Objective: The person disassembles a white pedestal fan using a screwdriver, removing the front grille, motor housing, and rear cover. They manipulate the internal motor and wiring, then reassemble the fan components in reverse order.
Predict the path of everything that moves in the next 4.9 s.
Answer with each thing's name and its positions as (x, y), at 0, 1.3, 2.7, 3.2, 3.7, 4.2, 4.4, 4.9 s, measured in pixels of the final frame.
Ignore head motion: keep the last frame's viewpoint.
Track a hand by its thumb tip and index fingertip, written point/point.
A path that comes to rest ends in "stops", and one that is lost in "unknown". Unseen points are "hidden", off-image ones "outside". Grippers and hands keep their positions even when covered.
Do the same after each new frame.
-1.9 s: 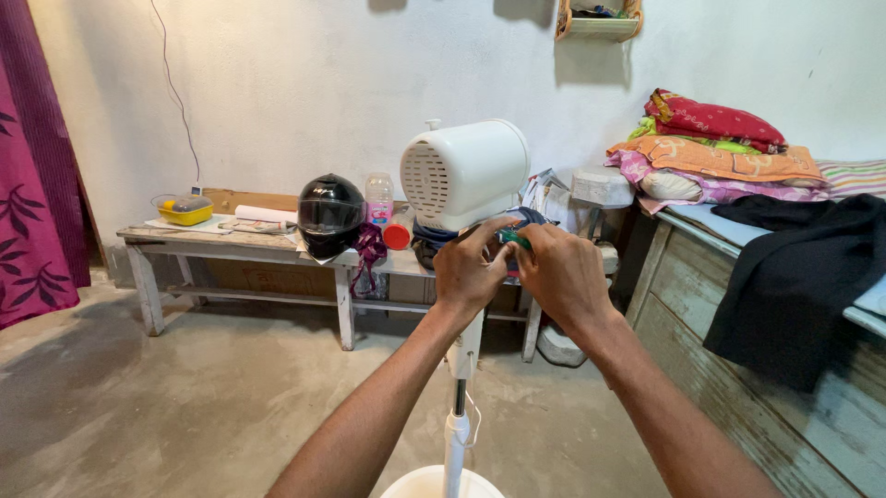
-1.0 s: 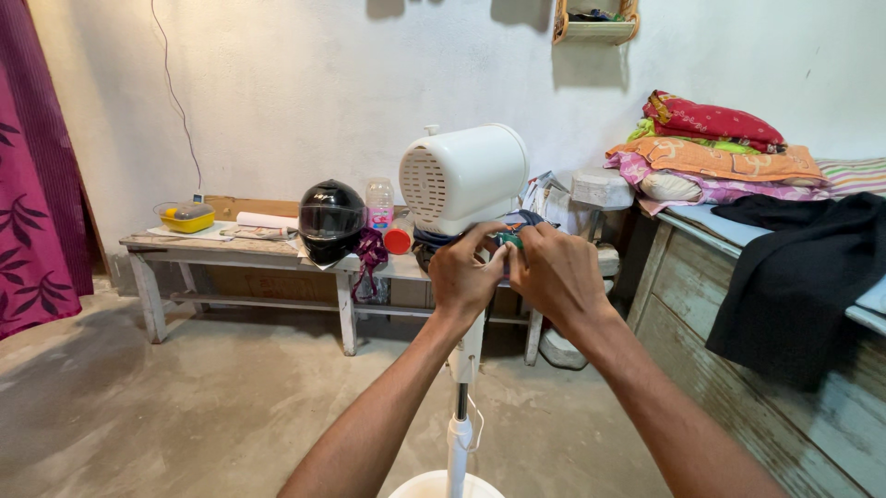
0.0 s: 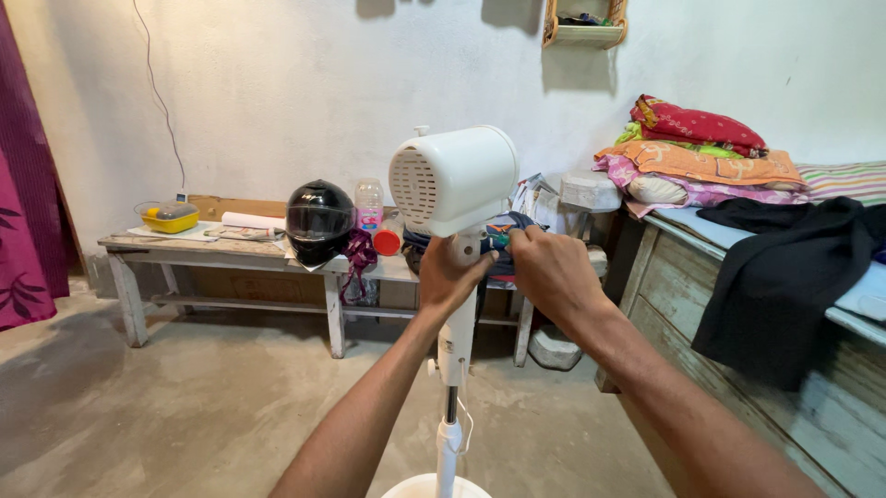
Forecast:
green-handled screwdriver: (498, 239) (498, 241) (590, 278) (694, 288) (594, 286) (527, 285) (528, 294) (554, 295)
white pedestal fan body: (454, 201) (460, 201) (463, 200) (462, 204) (441, 204) (430, 235) (422, 249) (434, 224)
round white perforated motor cover: (511, 159) (515, 161) (525, 164) (522, 168) (503, 166) (486, 182) (475, 216) (465, 203)
left hand: (493, 256)/(466, 228) (490, 251)/(475, 229) (476, 229)/(451, 213) (476, 236)/(451, 217) (473, 269)/(421, 264) (469, 272)/(459, 266) (458, 289)/(452, 278) (447, 263)/(436, 250)
right hand: (523, 254)/(523, 247) (507, 240)/(518, 259) (566, 282)/(562, 288) (676, 281)/(653, 286) (634, 335)/(619, 344) (523, 273)/(513, 274) (524, 284)/(512, 287) (548, 282)/(535, 291)

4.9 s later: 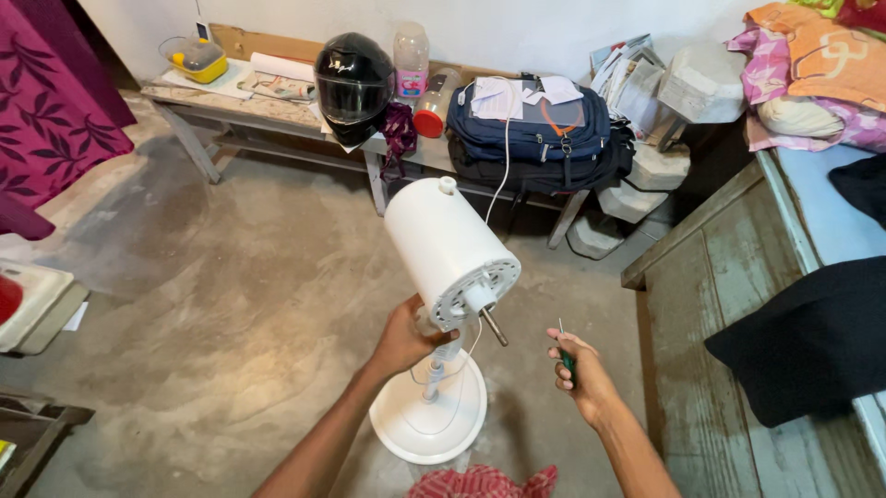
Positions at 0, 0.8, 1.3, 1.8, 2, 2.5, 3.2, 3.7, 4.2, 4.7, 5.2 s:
green-handled screwdriver: (566, 354) outside outside hidden hidden outside outside outside outside outside outside
white pedestal fan body: (446, 270) (583, 392) stops
round white perforated motor cover: (476, 293) (519, 314) stops
small metal screw: hidden (442, 385) outside outside outside outside outside outside outside hidden outside
left hand: (452, 337)/(446, 302) (448, 387)/(464, 374) outside outside outside outside outside outside outside unknown
right hand: (564, 340)/(550, 335) outside outside unknown

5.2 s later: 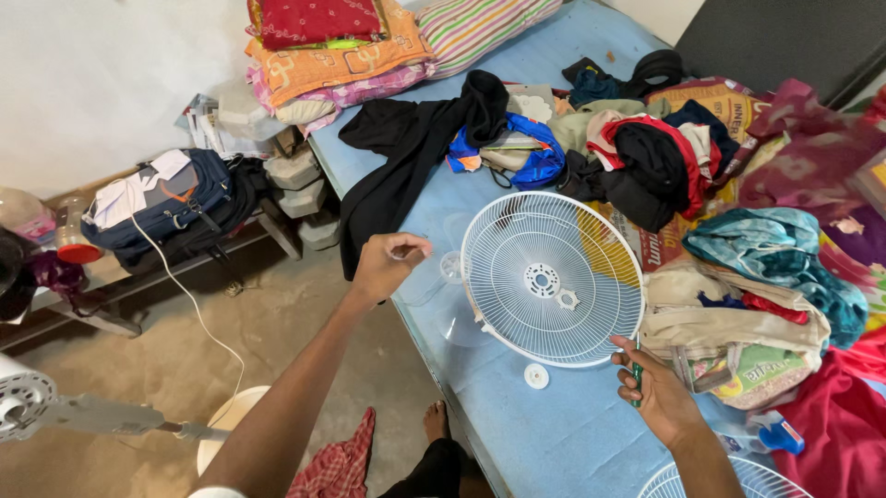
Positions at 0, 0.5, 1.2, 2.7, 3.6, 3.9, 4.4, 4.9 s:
green-handled screwdriver: (637, 373) (618, 366) hidden hidden hidden (4, 428) outside outside
white pedestal fan body: (90, 415) (90, 415) (90, 415) (16, 394) (94, 382) (98, 387) (117, 398) (134, 412)
round white perforated motor cover: (21, 405) (21, 405) (21, 405) (46, 381) (101, 402) (99, 403) (127, 400) (139, 416)
left hand: (426, 251)/(432, 246) (429, 233)/(433, 231) (367, 258)/(367, 242) outside outside outside/(20, 360) outside/(68, 346) (6, 412)/(90, 352)
right hand: (630, 345)/(612, 341) (603, 345)/(597, 350) (476, 273)/(476, 288) outside outside outside/(2, 432) outside outside

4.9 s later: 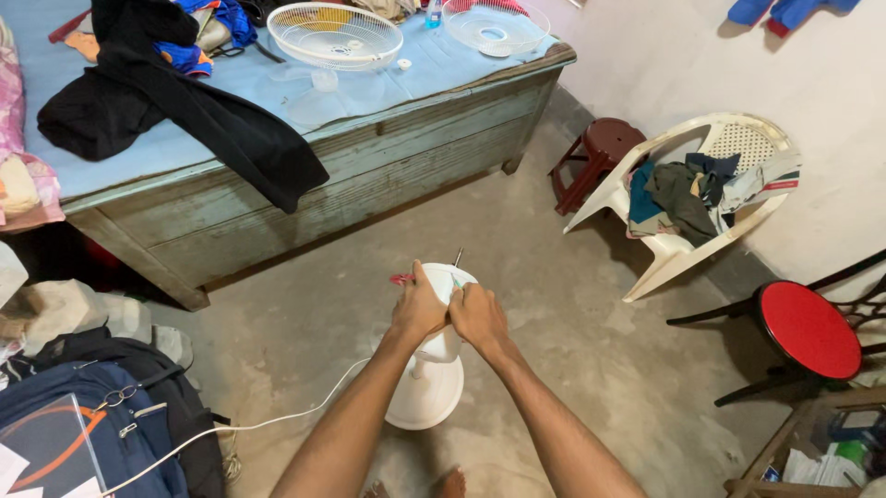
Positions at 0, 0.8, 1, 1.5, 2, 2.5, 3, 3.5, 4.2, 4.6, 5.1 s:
green-handled screwdriver: (457, 286) hidden hidden hidden (461, 274) (470, 307) hidden hidden hidden (460, 294) (469, 295)
white pedestal fan body: (439, 321) (442, 324) (440, 327) (441, 327) (441, 325) (431, 321) (427, 320) (423, 324) (422, 326) stops
left hand: (461, 301)/(409, 260) (455, 316)/(412, 263) (462, 328)/(408, 267) (466, 329)/(407, 269) (467, 328)/(410, 268) (458, 319)/(404, 280) (457, 318)/(402, 285) (449, 323)/(404, 279) (444, 290)/(393, 271) (456, 272)/(438, 272) (459, 270)/(439, 272)
right hand: (458, 289)/(461, 307) (434, 288)/(447, 299) (449, 283)/(455, 292) (461, 282)/(469, 274) (470, 279)/(473, 294) (476, 315)/(466, 328) (461, 303)/(453, 315) (465, 294)/(455, 309) (468, 301)/(460, 316) (465, 300)/(456, 312) (472, 302)/(458, 312)

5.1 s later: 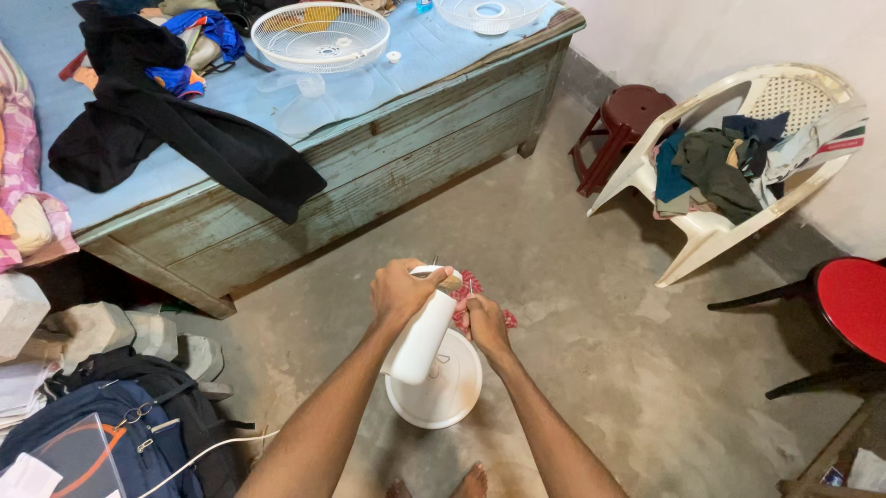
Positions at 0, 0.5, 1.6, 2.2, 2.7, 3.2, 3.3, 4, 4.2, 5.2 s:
green-handled screwdriver: (469, 295) (481, 301) (495, 261) (514, 158) (479, 48) (423, 20) (375, 14) (271, 129) (268, 111) (377, 152)
round white perforated motor cover: (433, 271) (431, 270) (463, 245) (465, 147) (447, 56) (413, 12) (418, 16) hidden hidden hidden
left hand: (450, 273)/(431, 276) (435, 263)/(424, 245) (413, 254)/(417, 238) (431, 166)/(430, 167) (394, 97)/(389, 100) (299, 117)/(296, 121) (290, 119)/(285, 121) (275, 128)/(275, 127) (267, 124)/(266, 124) (424, 173)/(422, 184)
right hand: (473, 302)/(459, 312) (465, 270)/(462, 290) (483, 227)/(474, 258) (498, 139)/(489, 161) (473, 60)/(472, 68) (416, 19)/(413, 15) (365, 15)/(363, 10) (282, 126)/(279, 126) (275, 121)/(274, 123) (400, 157)/(397, 175)

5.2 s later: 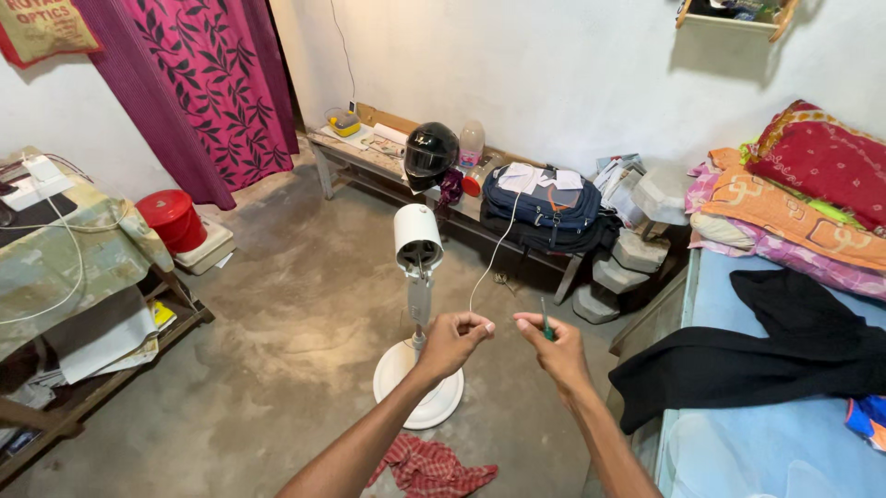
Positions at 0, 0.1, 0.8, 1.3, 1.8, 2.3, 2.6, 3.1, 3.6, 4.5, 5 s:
green-handled screwdriver: (547, 324) (513, 315) (492, 231) (449, 209) (432, 202) (434, 211) stops
white pedestal fan body: (418, 256) (418, 256) (418, 256) (426, 235) stops
left hand: (491, 324)/(491, 329) (478, 315)/(483, 323) (410, 209)/(395, 220) (432, 197)/(434, 189) (429, 201)/(427, 197) (419, 206)/(430, 199) (421, 207)/(432, 201) stops
right hand: (522, 326)/(517, 321) (487, 313)/(486, 308) (472, 223)/(474, 230) (433, 206)/(436, 213) (421, 200)/(428, 205) (423, 207)/(429, 211) stops

